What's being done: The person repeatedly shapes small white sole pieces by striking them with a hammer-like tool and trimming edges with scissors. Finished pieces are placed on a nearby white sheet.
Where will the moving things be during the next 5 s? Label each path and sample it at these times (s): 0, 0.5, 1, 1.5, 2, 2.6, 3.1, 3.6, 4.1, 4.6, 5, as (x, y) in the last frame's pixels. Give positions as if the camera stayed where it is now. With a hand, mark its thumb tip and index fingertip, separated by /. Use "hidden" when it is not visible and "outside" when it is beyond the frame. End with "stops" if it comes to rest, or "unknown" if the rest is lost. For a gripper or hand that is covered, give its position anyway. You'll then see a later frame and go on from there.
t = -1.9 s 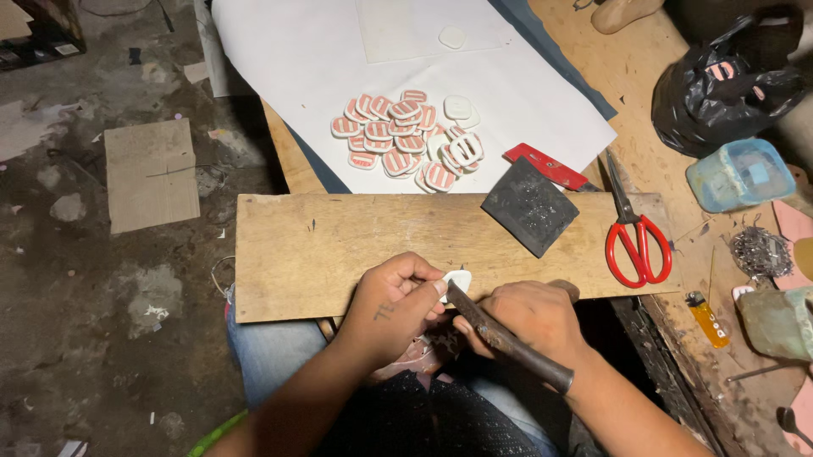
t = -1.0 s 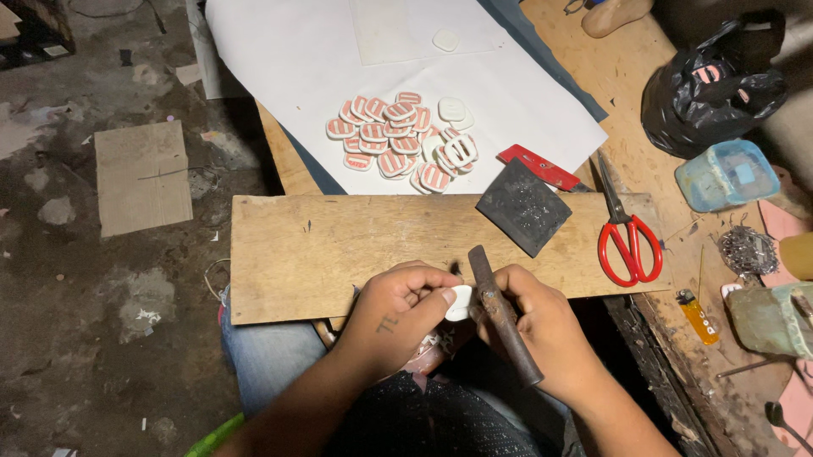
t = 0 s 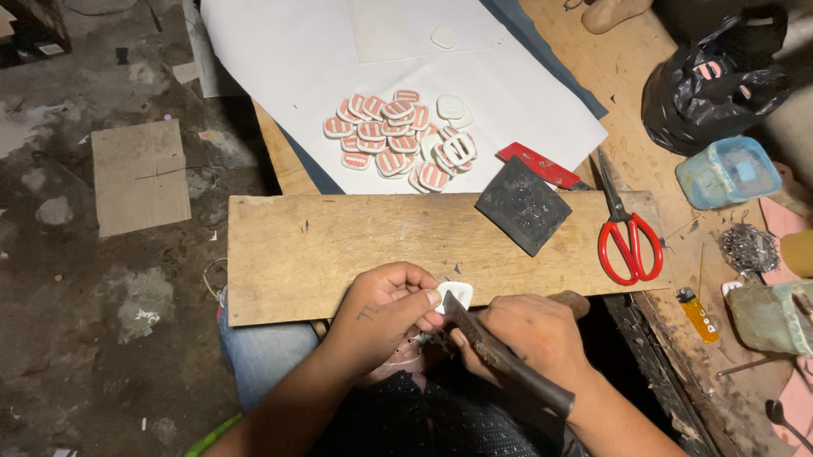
hammer with wooden handle: (508, 348) (512, 341) (503, 265) (482, 250) (475, 246) (462, 240) (469, 252) (488, 272) (471, 272) (468, 275) (468, 261)
white slotted buckle piece: (453, 296) (433, 270) (426, 260) (426, 256) (424, 258) (421, 258) (426, 263) (431, 264) (432, 268) (426, 261) (425, 260)
left hand: (434, 295)/(439, 290) (417, 272)/(420, 268) (411, 283)/(415, 264) (416, 272)/(416, 270) (402, 262)/(412, 261) (402, 263)/(409, 259) (403, 263)/(416, 238) (434, 283)/(429, 254) (421, 263)/(418, 263) (430, 281)/(417, 234) (432, 279)/(417, 243)
right hand: (457, 337)/(476, 330) (465, 333)/(489, 324) (495, 289)/(505, 255) (475, 264)/(474, 244) (466, 265)/(475, 249) (453, 270)/(458, 244) (455, 277)/(461, 259) (473, 293)/(474, 258) (456, 288)/(456, 254) (453, 290)/(452, 257) (452, 280)/(455, 250)

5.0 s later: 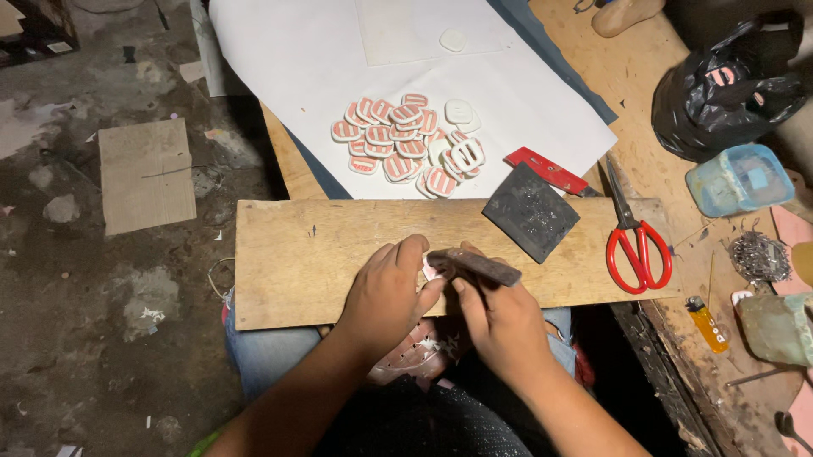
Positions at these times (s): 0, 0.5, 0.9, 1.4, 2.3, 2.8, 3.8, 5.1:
hammer with wooden handle: (475, 268) (523, 274) (540, 289) (512, 312) (486, 343) (501, 336) (494, 343) (483, 354)
white slotted buckle piece: (432, 265) (442, 266) (446, 278) (442, 312) (433, 271) (445, 289) (452, 296) (429, 300)
left hand: (438, 285)/(423, 249) (443, 285)/(438, 255) (449, 300)/(446, 260) (443, 337)/(441, 295) (427, 275)/(431, 268) (437, 295)/(447, 285) (432, 301)/(444, 294) (427, 309)/(440, 302)
right hand: (459, 287)/(462, 257) (512, 295)/(520, 256) (510, 303)/(516, 287) (484, 311)/(489, 302) (465, 344)/(471, 320) (460, 335)/(471, 323) (453, 340)/(468, 331) (452, 356)/(463, 336)

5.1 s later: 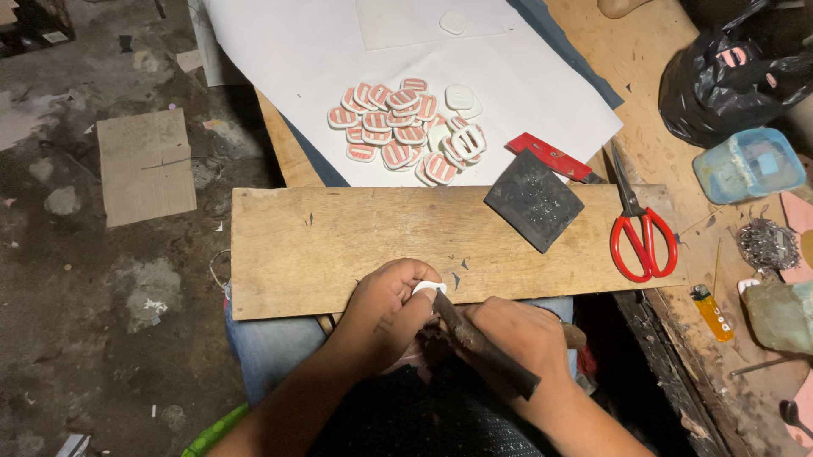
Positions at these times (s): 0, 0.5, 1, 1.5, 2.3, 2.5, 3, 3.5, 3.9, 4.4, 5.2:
hammer with wooden handle: (484, 343) (489, 344) (485, 342) (496, 307) (478, 282) (491, 268) (469, 278) (477, 279) (466, 255) (453, 260) (514, 257)
white slotted buckle piece: (429, 289) (436, 280) (447, 290) (432, 249) (425, 252) (425, 254) (424, 251) (426, 252) (418, 251) (419, 246) (421, 241)
left hand: (427, 298)/(441, 291) (425, 277)/(440, 271) (433, 288)/(446, 283) (415, 262)/(416, 255) (417, 279)/(420, 267) (416, 277)/(419, 267) (415, 273)/(414, 265) (414, 275)/(420, 261) (417, 278)/(423, 264) (422, 278)/(419, 276) (403, 250)/(407, 249)
right hand: (453, 345)/(464, 325) (455, 344)/(470, 328) (458, 335)/(464, 316) (487, 299)/(495, 295) (474, 296)/(455, 255) (480, 285)/(471, 239) (460, 293)/(445, 253) (459, 292)/(457, 253) (447, 265)/(448, 232) (439, 270)/(436, 234) (481, 255)/(475, 218)

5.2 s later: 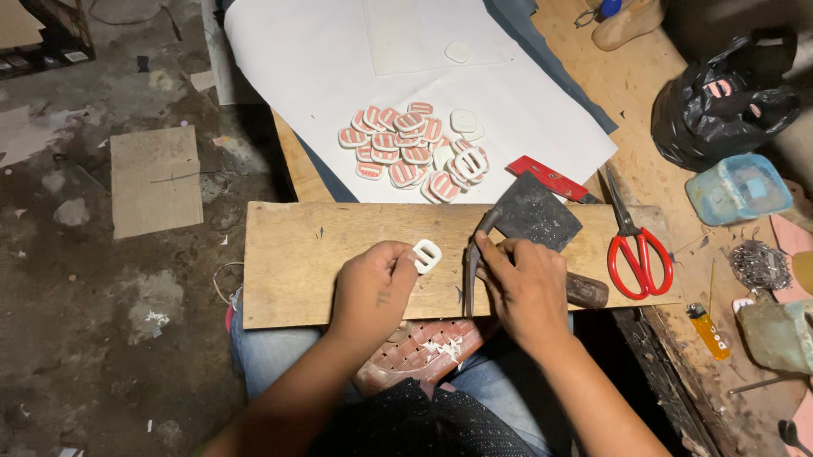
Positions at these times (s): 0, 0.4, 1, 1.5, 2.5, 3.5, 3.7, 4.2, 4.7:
red-handled scissors: (633, 242) (633, 242) (633, 242) (633, 242) (633, 242) (633, 242) (623, 238) (621, 236) (471, 331)
white slotted buckle piece: (426, 255) (428, 261) (545, 211) (553, 116) stops
white rounded square piece: hidden hidden hidden hidden hidden (428, 240) (432, 244) (423, 245) (411, 246)
left hand: (407, 264)/(411, 263) (411, 255)/(417, 260) (428, 233)/(424, 235) (430, 235)/(421, 237) (432, 235)/(422, 236) (427, 245)/(430, 227) (432, 242)/(427, 225) (416, 248)/(416, 231) (402, 244)/(402, 228)
right hand: (482, 271)/(477, 235) (486, 273)/(480, 240) (557, 217)/(556, 205) (510, 150)/(513, 141) (472, 168)/(485, 155) (565, 234)/(578, 214) (606, 255)/(639, 236) (612, 268)/(625, 243) (485, 344)/(451, 337)

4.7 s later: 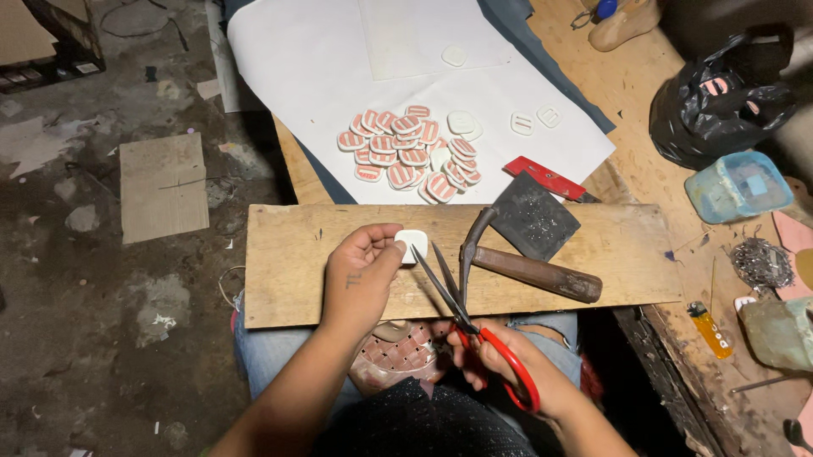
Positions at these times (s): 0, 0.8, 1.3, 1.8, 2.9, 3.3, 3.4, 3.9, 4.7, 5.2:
left hand: (401, 245)/(401, 229) (402, 245)/(413, 234) (403, 251)/(409, 238) (401, 245)/(409, 249) (398, 246)/(405, 259) (403, 248)/(409, 242) (399, 245)/(407, 247) (399, 248)/(409, 249) stops
right hand: (483, 342)/(450, 337) (472, 344)/(470, 346) (469, 350)/(469, 351) (479, 348)/(457, 343) (466, 352)/(462, 350) (472, 345)/(458, 345) (473, 347)/(459, 348) (469, 347)/(456, 346) (466, 347)/(453, 349) (477, 347)/(462, 353)

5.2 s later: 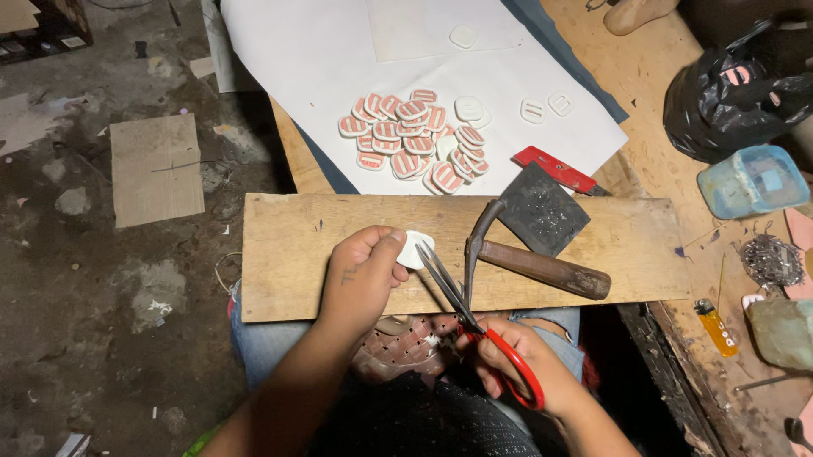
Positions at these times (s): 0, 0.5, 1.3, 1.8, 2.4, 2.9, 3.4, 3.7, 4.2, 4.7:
red-handled scissors: (476, 330) (472, 326) (473, 331) (473, 330) (610, 242) (615, 224) (622, 229) stops
blue plastic container: (752, 182) (752, 182) (752, 182) (752, 182) (752, 182) (752, 182) (752, 182) (752, 182) (682, 184) (679, 127)
left hand: (400, 236)/(414, 245) (401, 238)/(414, 249) (399, 234)/(405, 238) (399, 237)/(415, 246) (403, 245)/(404, 231) (415, 255)/(414, 243) (411, 249)/(409, 225) (410, 255)/(409, 232) (415, 253)/(415, 240) (416, 253)/(415, 240)
right hand: (480, 342)/(464, 348) (472, 347)/(464, 344) (472, 343)/(454, 341) (472, 345)/(464, 344) (603, 278)/(638, 261) (608, 239)/(630, 222) outside (643, 276)/(680, 219) (713, 176)/(719, 183) (650, 151)/(678, 130)

